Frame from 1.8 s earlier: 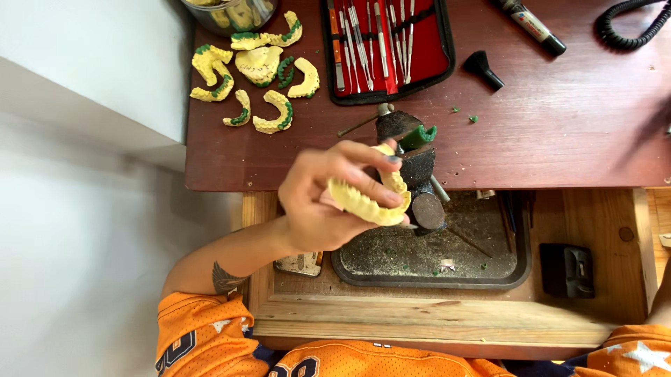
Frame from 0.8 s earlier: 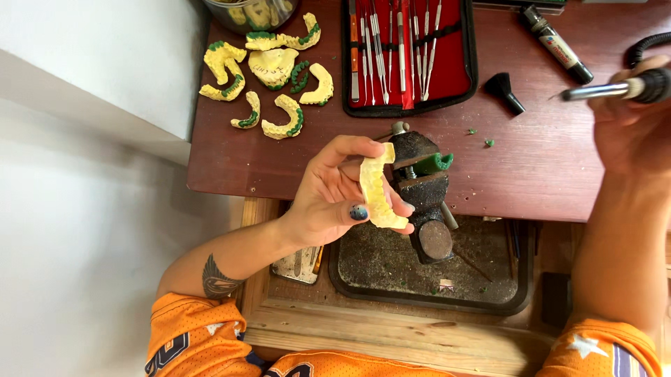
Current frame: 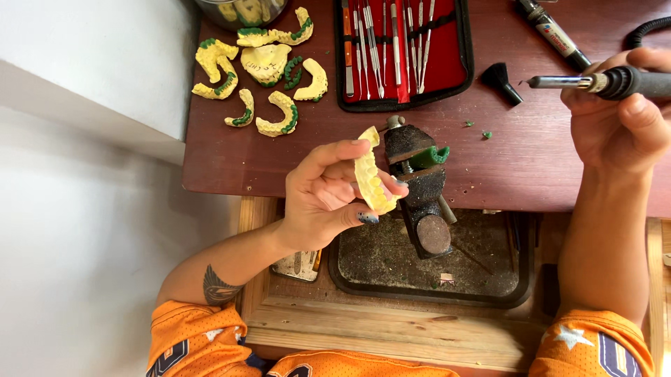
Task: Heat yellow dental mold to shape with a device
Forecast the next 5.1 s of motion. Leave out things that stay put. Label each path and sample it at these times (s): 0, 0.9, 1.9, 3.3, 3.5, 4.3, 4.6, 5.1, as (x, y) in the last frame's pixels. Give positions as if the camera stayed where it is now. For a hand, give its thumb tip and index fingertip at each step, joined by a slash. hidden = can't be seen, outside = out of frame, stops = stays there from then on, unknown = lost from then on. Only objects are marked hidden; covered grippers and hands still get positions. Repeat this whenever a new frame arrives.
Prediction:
yellow dental arch mold: (369, 178) (375, 167) (350, 177) (390, 176) (388, 174) (390, 186) stops
blue-handled soldering iron: (624, 83) (615, 93) (589, 126) (577, 131) stops
left hand: (364, 217)/(364, 149) (354, 185)/(375, 147) (342, 199)/(363, 122) (387, 203)/(378, 149) (385, 204)/(376, 147) (387, 213)/(386, 159) (389, 213)/(382, 163) (387, 215)/(377, 161)
right hand: (628, 103)/(639, 55) (620, 114)/(632, 72) (592, 146)/(591, 110) (551, 152)/(552, 125) stops

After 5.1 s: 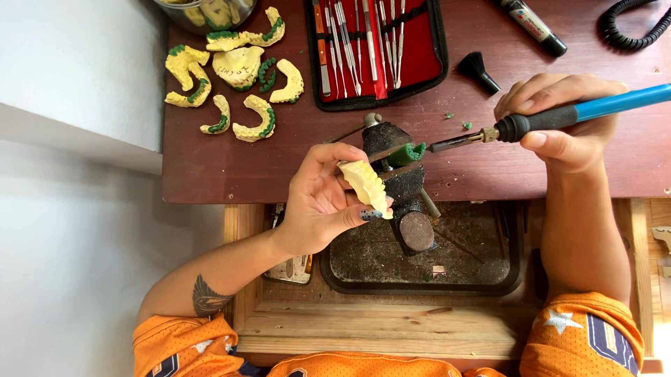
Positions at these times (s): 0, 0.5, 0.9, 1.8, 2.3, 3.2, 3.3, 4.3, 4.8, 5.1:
yellow dental arch mold: (367, 186) (364, 190) (358, 205) (363, 201) stops
blue-handled soldering iron: (551, 118) (550, 120) (539, 157) (511, 177) stops
left hand: (368, 215)/(354, 161) (366, 217)/(353, 168) (356, 223)/(343, 181) (363, 226)/(347, 180) stops
right hand: (527, 142)/(527, 114) (526, 141)/(524, 113) (520, 184)/(523, 144) (491, 203)/(494, 170) stops

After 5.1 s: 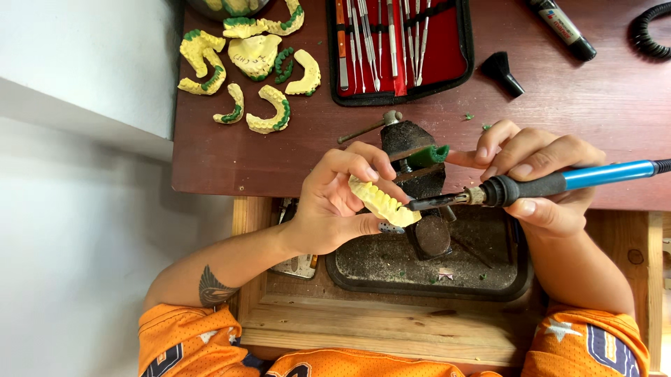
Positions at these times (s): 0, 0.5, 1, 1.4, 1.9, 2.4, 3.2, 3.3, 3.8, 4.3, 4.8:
yellow dental arch mold: (383, 203) (383, 203) (370, 191) (369, 188) (368, 188) (372, 187) (385, 196) stops
blue-handled soldering iron: (541, 186) (541, 184) (590, 135) (588, 129) (588, 141) (588, 145) (583, 137) (582, 137) (585, 132) stops
left hand: (383, 227)/(368, 181) (383, 227)/(368, 182) (366, 215)/(351, 165) (365, 212)/(349, 163) (370, 212)/(355, 161) (372, 214)/(358, 161) (386, 223)/(380, 173) (387, 223)/(380, 174) (387, 223)/(384, 175) (386, 221)/(389, 169) (387, 220)/(387, 169)
right hand: (517, 210)/(523, 178) (517, 208)/(523, 175) (575, 154)/(582, 125) (566, 147)/(563, 127) (565, 164)/(570, 135) (560, 169)/(576, 137) (553, 158)/(570, 127) (553, 158)/(569, 127) (560, 150)/(569, 121) stops

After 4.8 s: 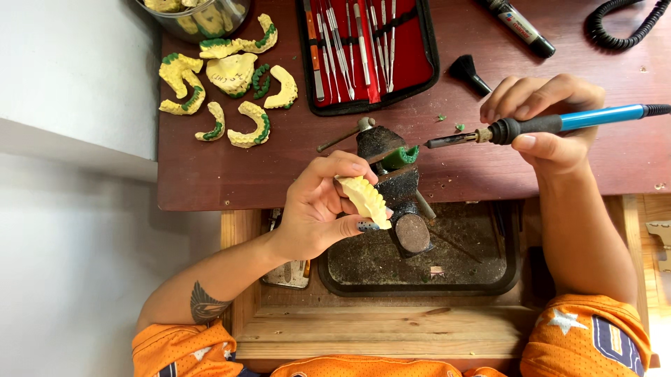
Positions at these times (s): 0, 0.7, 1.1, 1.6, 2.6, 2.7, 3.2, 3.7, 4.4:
blue-handled soldering iron: (542, 126) (541, 126) (543, 125) (524, 188) (515, 184) stops
left hand: (364, 223)/(359, 174) (368, 225)/(359, 173) (365, 226)/(359, 172) (357, 228)/(366, 172) (357, 223)/(373, 171) stops
right hand: (519, 144)/(525, 118) (518, 143)/(524, 118) (524, 144)/(529, 116) (504, 210)/(511, 176) (489, 204)/(500, 177) stops

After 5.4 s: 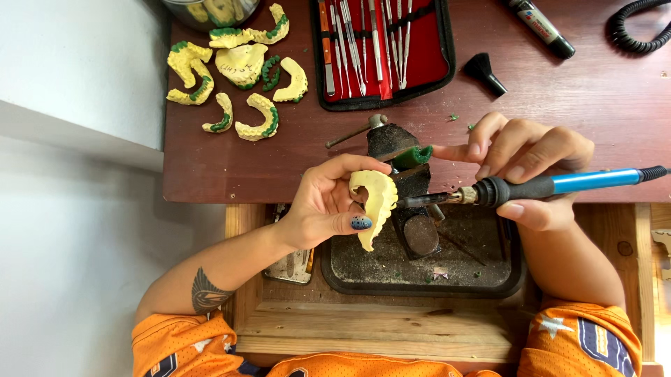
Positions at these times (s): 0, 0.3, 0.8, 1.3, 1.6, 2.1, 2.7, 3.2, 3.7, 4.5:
yellow dental arch mold: (379, 202) (379, 202) (373, 208) (371, 197) (371, 188) (371, 190) (379, 190) (375, 198) (373, 205) (379, 208)
blue-handled soldering iron: (534, 187) (534, 187) (570, 156) (563, 145) (563, 146) (564, 145) (565, 143) (564, 143) (559, 191) (545, 194)
left hand: (367, 224)/(384, 171) (367, 224)/(384, 171) (361, 231)/(373, 178) (363, 222)/(367, 166) (372, 227)/(370, 155) (378, 235)/(363, 145) (376, 240)/(368, 148) (350, 248)/(380, 165) (346, 241)/(390, 177) (361, 259)/(383, 184)
right hand: (506, 206)/(519, 179) (509, 204)/(521, 177) (551, 173)/(566, 141) (535, 162)/(553, 134) (532, 162)/(551, 132) (534, 161)/(550, 133) (535, 159)/(552, 131) (534, 159)/(553, 131) (535, 209)/(551, 176) (521, 214)/(532, 185)

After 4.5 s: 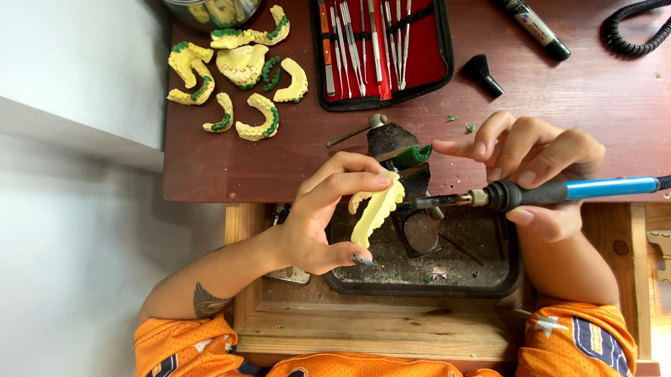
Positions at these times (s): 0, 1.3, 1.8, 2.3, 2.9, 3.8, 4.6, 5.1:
blue-handled soldering iron: (542, 193) (539, 190) (540, 189) (540, 188) (539, 189) (556, 179) (562, 140) (556, 141)
left hand: (361, 257)/(383, 183) (365, 259)/(384, 186) (366, 260)/(384, 187) (364, 259)/(383, 186) (364, 260)/(383, 186) (360, 255)/(380, 184) (382, 263)/(367, 169) (388, 255)/(370, 169)
right hand: (519, 212)/(530, 184) (513, 207)/(524, 179) (514, 206)/(525, 178) (514, 206)/(526, 176) (513, 206)/(526, 177) (533, 195)/(546, 167) (538, 154)/(548, 127) (527, 157)/(537, 132)

